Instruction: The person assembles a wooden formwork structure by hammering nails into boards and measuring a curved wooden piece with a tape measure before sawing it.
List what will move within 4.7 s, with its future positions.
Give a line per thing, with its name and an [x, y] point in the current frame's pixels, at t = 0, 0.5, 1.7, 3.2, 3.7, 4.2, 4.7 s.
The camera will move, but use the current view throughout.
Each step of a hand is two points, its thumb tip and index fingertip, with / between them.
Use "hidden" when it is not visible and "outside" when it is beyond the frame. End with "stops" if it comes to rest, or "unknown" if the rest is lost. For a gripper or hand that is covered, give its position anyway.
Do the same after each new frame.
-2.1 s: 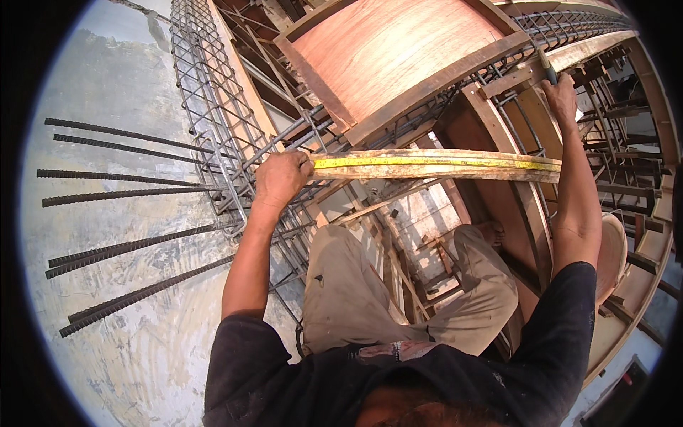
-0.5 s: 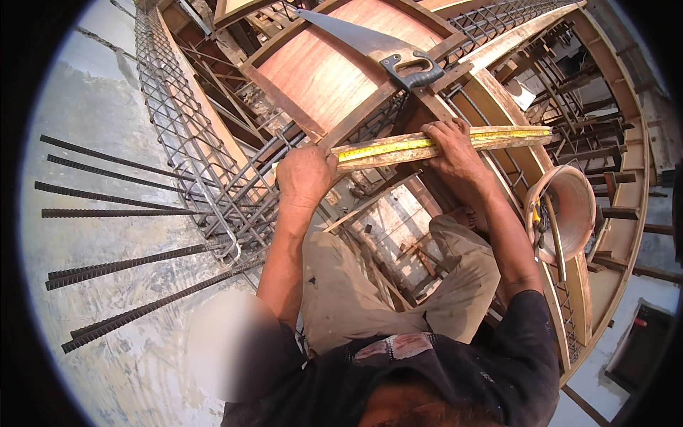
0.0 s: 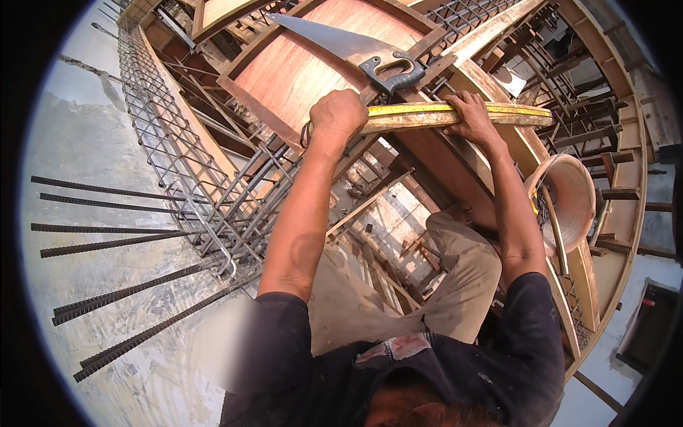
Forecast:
hand saw: [352, 49] [352, 48] [398, 193] [490, 141] [495, 156] [512, 160] [538, 173]
long weathered wooden plank: [432, 116] [432, 112] [419, 119] [424, 114] [435, 115] [435, 115] [467, 116]
tape measure with yellow blade: [411, 108] [380, 114] [405, 112] [392, 148] [321, 59] [305, 68] [299, 104]
left hand: [356, 108]/[350, 108] [334, 118]/[323, 117] [337, 117]/[326, 115] [344, 150]/[339, 140] [292, 110]/[273, 91] [311, 93]/[285, 70] [344, 102]/[336, 106]
right hand: [448, 131]/[445, 99] [378, 94]/[381, 74] [419, 270]/[429, 263] [479, 269]/[487, 244] [484, 301]/[492, 271] [497, 295]/[502, 272] [510, 295]/[514, 276]

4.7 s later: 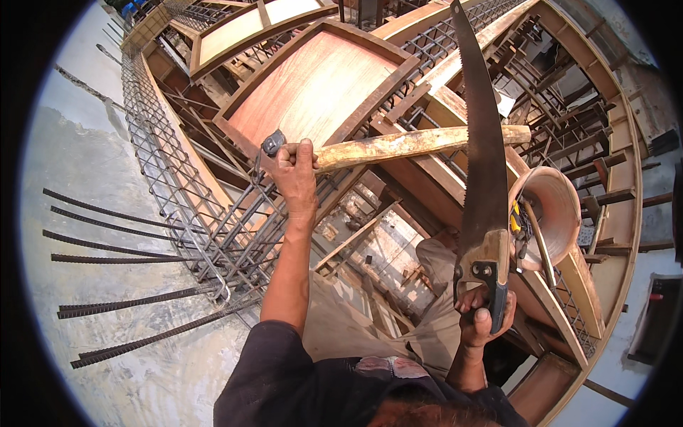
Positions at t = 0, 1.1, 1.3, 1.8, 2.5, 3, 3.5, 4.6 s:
hand saw: [487, 187] [532, 208] [561, 232] [466, 224] [467, 227] [461, 219] [459, 232] [462, 231]
long weathered wooden plank: [416, 143] [431, 48] [434, 24] [370, 148] [381, 150] [381, 150] [377, 149] [371, 153]
right hand: [479, 310]/[486, 291] [516, 318]/[515, 300] [511, 327]/[520, 310] [457, 310]/[466, 304] [468, 297]/[469, 292] [467, 290]/[468, 283] [466, 307]/[466, 304] [471, 299]/[470, 301]

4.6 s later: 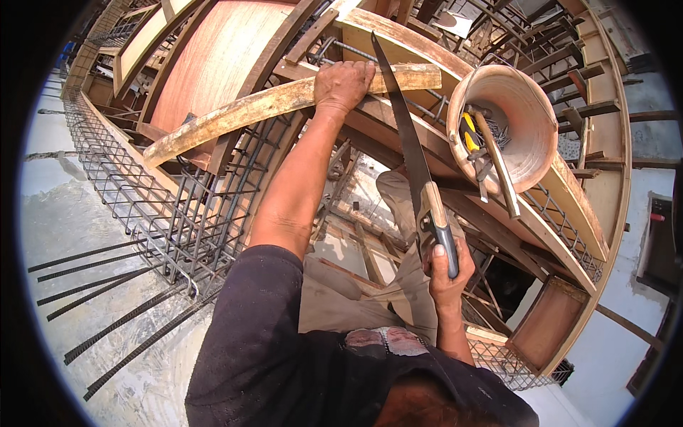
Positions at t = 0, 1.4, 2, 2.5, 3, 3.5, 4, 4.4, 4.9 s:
hand saw: [415, 160] [420, 185] [406, 120] [404, 118] [407, 135] [403, 141] [401, 146] [407, 96] [407, 109]
left hand: [375, 67]/[361, 74] [377, 73]/[366, 76] [373, 108]/[357, 81] [382, 106]/[362, 83] [380, 100]/[361, 81] [381, 104]/[361, 85] [377, 102]/[358, 84] [386, 99]/[368, 80] [373, 83]/[364, 77]
right hand: [439, 242]/[440, 244] [433, 264]/[436, 258] [420, 198]/[425, 201] [422, 191]/[427, 194] [429, 211]/[432, 216] [429, 213]/[431, 215] [423, 220]/[427, 218] [422, 165]/[427, 172] [429, 182]/[431, 188]

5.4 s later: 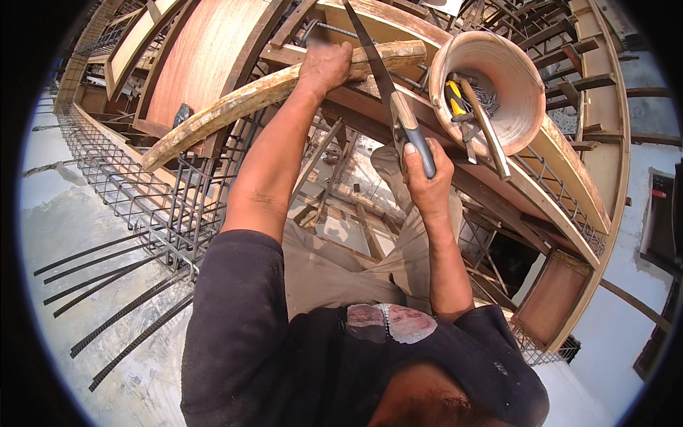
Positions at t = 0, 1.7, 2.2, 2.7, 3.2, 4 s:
hand saw: [388, 88] [387, 105] [396, 54] [399, 52] [395, 52] [398, 135]
long weathered wooden plank: [277, 86] [271, 86] [292, 77] [294, 75] [294, 79] [271, 86]
right hand: [414, 157]/[418, 161] [411, 180]/[416, 179] [409, 126]/[414, 132] [414, 120]/[420, 127] [408, 111]/[417, 120] [429, 215]/[433, 211]

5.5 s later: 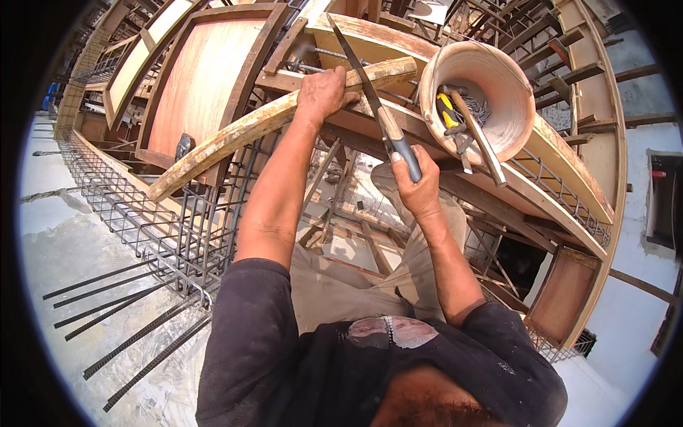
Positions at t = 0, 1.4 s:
hand saw: [375, 101] [401, 200]
long weathered wooden plank: [279, 113] [263, 126]
right hand: [395, 170]/[403, 175] [425, 266]/[429, 259]

